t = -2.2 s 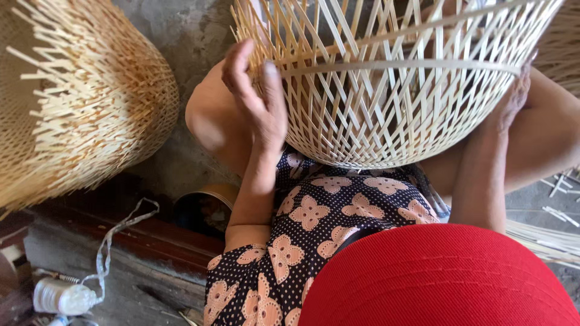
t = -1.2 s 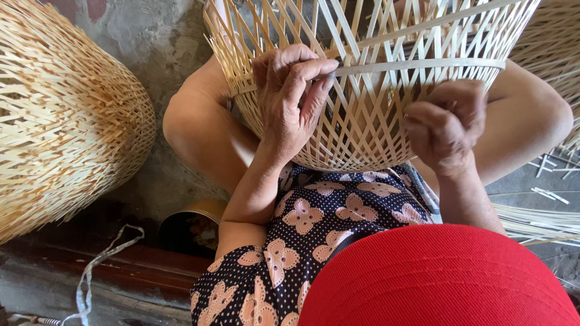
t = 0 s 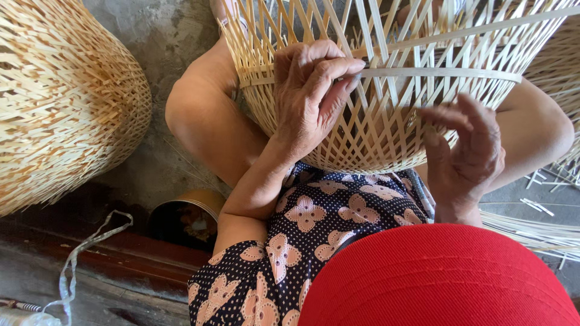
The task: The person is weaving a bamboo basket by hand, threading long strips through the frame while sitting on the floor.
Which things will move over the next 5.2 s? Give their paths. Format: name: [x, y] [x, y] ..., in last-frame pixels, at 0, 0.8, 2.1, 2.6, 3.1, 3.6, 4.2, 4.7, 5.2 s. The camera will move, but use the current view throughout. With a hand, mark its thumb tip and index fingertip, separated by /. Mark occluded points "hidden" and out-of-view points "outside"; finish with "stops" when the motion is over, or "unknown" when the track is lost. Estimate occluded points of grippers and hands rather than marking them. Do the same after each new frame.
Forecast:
unfinished woven bamboo basket: [376, 81] [386, 77] [372, 89] [375, 88] [370, 91] [372, 89] [380, 82] [378, 86] [383, 79]
long thin bamboo strip: [462, 34] [510, 26] [509, 23] [512, 59] [521, 33] [515, 14] [516, 14] [502, 20] [483, 25]
left hand: [360, 76]/[358, 62] [360, 78]/[359, 65] [377, 68]/[378, 44] [384, 70]/[394, 53] [400, 61]/[386, 55] [400, 61]/[393, 41] [398, 45]/[398, 20] [392, 27]/[372, 32] [383, 20]/outside
right hand: [425, 133]/[462, 99] [500, 79]/[508, 66] [432, 44]/[439, 28] [412, 57]/[433, 26] [420, 32]/[453, 20] [438, 38]/[448, 22] [457, 24]/[466, 18] [447, 42]/[460, 34] [453, 41]/[454, 36]

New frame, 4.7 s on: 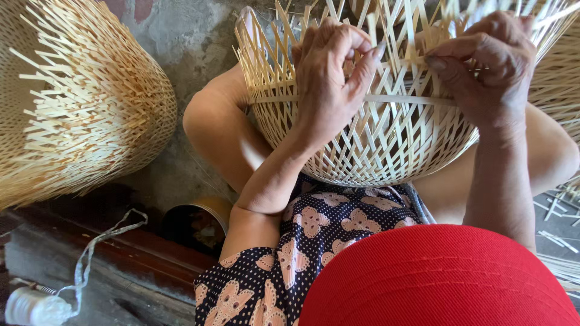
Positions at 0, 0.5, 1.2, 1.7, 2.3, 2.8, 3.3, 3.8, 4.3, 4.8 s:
unfinished woven bamboo basket: [372, 98] [375, 90] [369, 94] [364, 93] [365, 96] [367, 94] [369, 94] [377, 92] [377, 91] [384, 93]
long thin bamboo strip: [476, 43] [462, 48] [434, 56] [436, 55] [434, 58] [446, 54] [463, 44] [475, 39] [481, 49] [516, 51]
left hand: [381, 47]/[364, 51] [369, 40]/[346, 23] [330, 54]/[325, 45] [355, 39]/[348, 24] [384, 27]/[371, 30] [402, 38]/[384, 15] [400, 36]/[387, 15] [404, 82]/[397, 23] [391, 83]/[397, 31] [385, 85]/[404, 49]
right hand: [431, 62]/[441, 55] [437, 61]/[438, 57] [445, 66]/[445, 64] [444, 64]/[447, 58] [441, 59]/[444, 58] [429, 62]/[437, 59] [423, 62]/[430, 57] [415, 65]/[426, 59] [483, 64]/[486, 71] [466, 60]/[474, 42]

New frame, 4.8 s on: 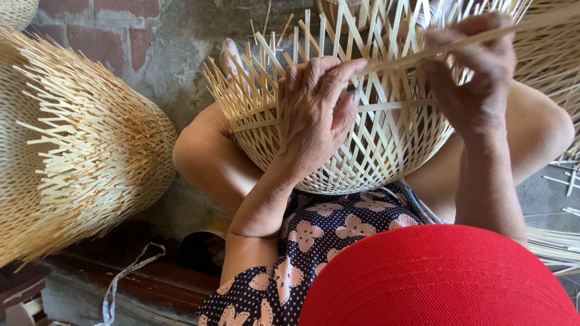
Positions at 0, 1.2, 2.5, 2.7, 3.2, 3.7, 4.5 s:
long thin bamboo strip: [467, 43] [456, 46] [426, 21] [436, 33] [446, 40] [454, 32] [423, 49]
left hand: [350, 95]/[356, 62] [352, 92]/[359, 67] [367, 69]/[355, 65] [366, 69]/[354, 66] [369, 49]/[354, 51] [370, 42]/[355, 42] [376, 98]/[355, 44]
right hand: [423, 58]/[426, 40] [374, 72]/[381, 48] [398, 56]/[407, 54] [413, 53]/[419, 52] [409, 52]/[421, 45] [401, 56]/[415, 51] [410, 59]/[418, 54]

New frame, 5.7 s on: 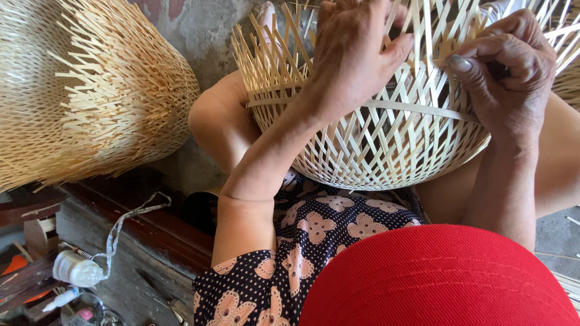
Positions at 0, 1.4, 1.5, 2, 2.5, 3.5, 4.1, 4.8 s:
unfinished woven bamboo basket: [376, 98] [383, 94] [383, 93] [379, 99] [384, 104] [362, 92] [383, 103] [372, 108]
long thin bamboo strip: [471, 58] [469, 51] [480, 49] [444, 51] [419, 58] [488, 36] [480, 75] [474, 78]
left hand: [413, 31]/outside [375, 93]/[355, 54] [374, 93]/[356, 55] [376, 94]/[357, 57] [273, 105]/[227, 72] [255, 97]/[258, 95] [264, 81]/[265, 76] [366, 99]/[373, 78]
right hand: [450, 61]/[469, 57] [507, 107]/[539, 75] [518, 119]/[559, 82] [549, 84]/[548, 49] [550, 80]/[536, 59] [519, 52]/[518, 13] [541, 78]/[573, 38] [531, 77]/[559, 55]

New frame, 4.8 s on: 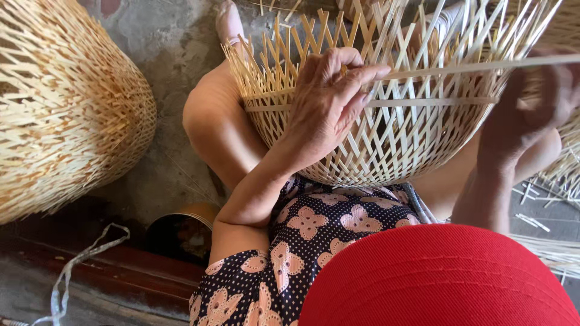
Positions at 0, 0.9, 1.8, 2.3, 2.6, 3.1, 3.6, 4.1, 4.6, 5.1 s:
unfinished woven bamboo basket: [376, 98] [352, 104] [359, 107] [350, 107] [354, 104] [357, 104] [359, 101] [365, 103] [365, 103] [374, 99]
long thin bamboo strip: [476, 67] [470, 85] [479, 104] [442, 90] [450, 67] [411, 103] [478, 54] [474, 68] [485, 71] [503, 67]
left hand: [367, 90]/[381, 68] [380, 96]/[381, 73] [381, 96]/[385, 78] [391, 89]/[381, 75] [384, 83]/[382, 69] [383, 84]/[384, 69] [386, 75]/[379, 66] [388, 67]/[368, 68] [401, 107]/[399, 62] [402, 107]/[405, 55]
right hand: [499, 73]/[525, 53] [408, 78]/[421, 63] [390, 89]/[405, 64] [390, 86]/[401, 71] [407, 77]/[416, 65] [398, 79]/[398, 73] [461, 67]/[468, 63] [428, 80]/[437, 79] [442, 80]/[453, 75] [441, 80]/[445, 63]

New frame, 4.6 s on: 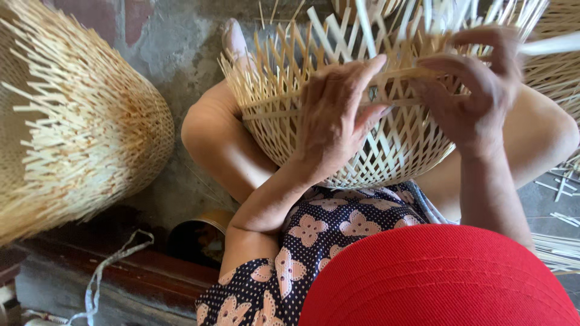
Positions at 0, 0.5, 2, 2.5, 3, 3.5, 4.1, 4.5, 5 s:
long thin bamboo strip: [471, 62] [488, 57] [464, 56] [463, 66] [437, 71] [427, 72] [428, 73] [430, 73] [440, 78]
left hand: [390, 105]/[377, 63] [390, 106]/[382, 56] [398, 83]/[387, 71] [391, 70]/[379, 70] [360, 112]/[338, 90] [321, 65]/[313, 58] [338, 56]/[331, 56] [360, 54]/[343, 24] [370, 60]/[352, 30]
right hand: [432, 74]/[442, 68] [428, 75]/[430, 57] [412, 83]/[422, 79] [425, 67]/[433, 70] [434, 79]/[438, 76] [439, 79]/[447, 75] [441, 81]/[449, 77] [441, 82]/[447, 76] [428, 76]/[436, 77]

